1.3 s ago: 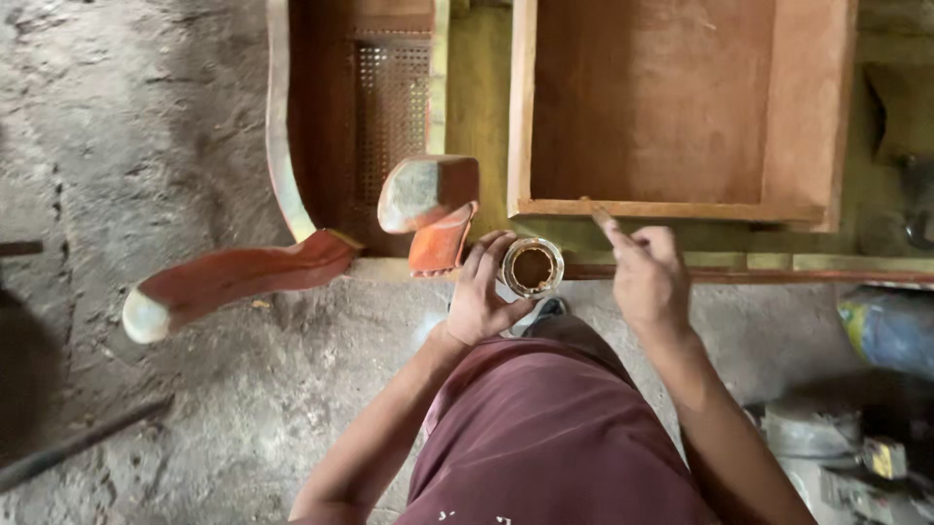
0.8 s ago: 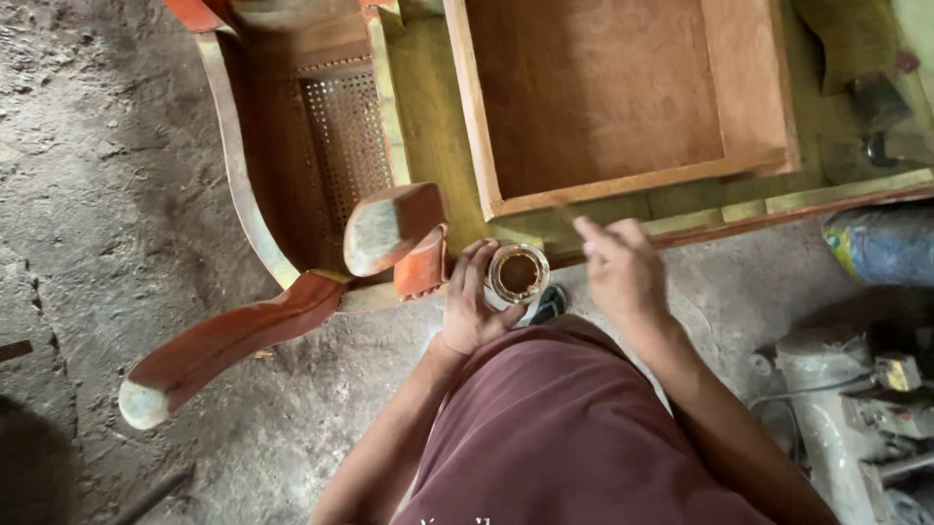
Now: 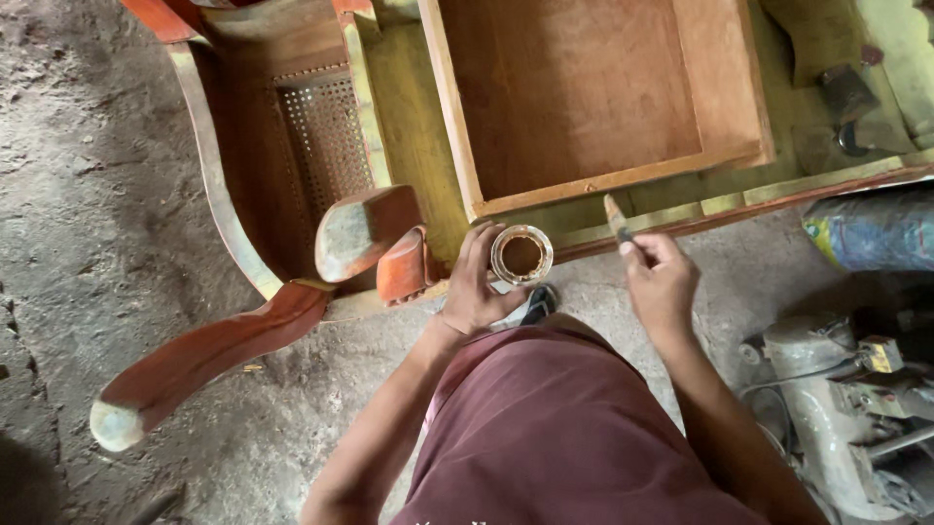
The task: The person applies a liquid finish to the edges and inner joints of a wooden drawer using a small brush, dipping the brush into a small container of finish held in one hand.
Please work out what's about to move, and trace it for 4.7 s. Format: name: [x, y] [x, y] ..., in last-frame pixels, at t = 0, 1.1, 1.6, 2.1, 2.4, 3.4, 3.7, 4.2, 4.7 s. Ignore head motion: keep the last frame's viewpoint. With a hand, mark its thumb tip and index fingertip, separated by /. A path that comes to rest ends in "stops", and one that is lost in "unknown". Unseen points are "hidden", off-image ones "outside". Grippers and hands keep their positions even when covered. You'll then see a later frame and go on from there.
small open can of brown finish: [521, 255] [513, 260] [513, 259] [516, 263] [517, 267] [513, 260] [537, 251] [564, 398] [639, 406]
small dark-handled applicator: [619, 226] [637, 196] [621, 204] [565, 221] [555, 203] [627, 215] [597, 206] [507, 268] [500, 313]
left hand: [527, 285]/[501, 227] [524, 289]/[501, 231] [521, 288]/[499, 229] [525, 290]/[502, 234] [526, 294]/[503, 236] [532, 289]/[499, 235] [560, 276]/[504, 228] [601, 382]/[541, 412] [658, 377]/[625, 420]
right hand: [625, 242]/[629, 239] [649, 227]/[643, 196] [632, 233]/[626, 205] [587, 244]/[573, 221] [591, 218]/[565, 201] [649, 251]/[646, 223] [631, 217]/[616, 197] [517, 293]/[498, 296] [505, 306]/[493, 312]

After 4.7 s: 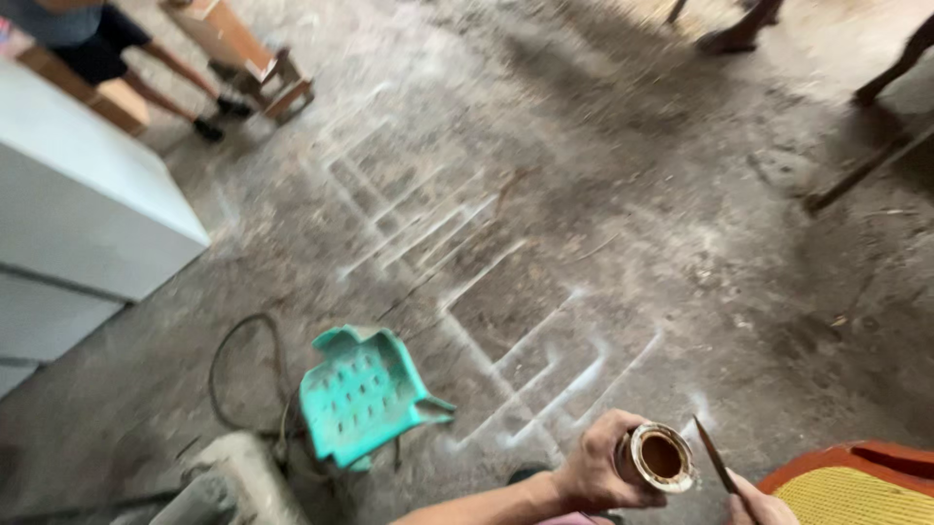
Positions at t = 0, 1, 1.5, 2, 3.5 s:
small open can of brown finish: [655, 458] [628, 482] [657, 480] outside outside
small dark-handled applicator: [719, 464] [697, 452] hidden hidden hidden
left hand: [658, 501]/[644, 434] outside/[616, 462] outside/[639, 462] outside outside
right hand: [724, 475]/[726, 460] [656, 491]/[703, 455] [622, 499]/[682, 455] outside outside

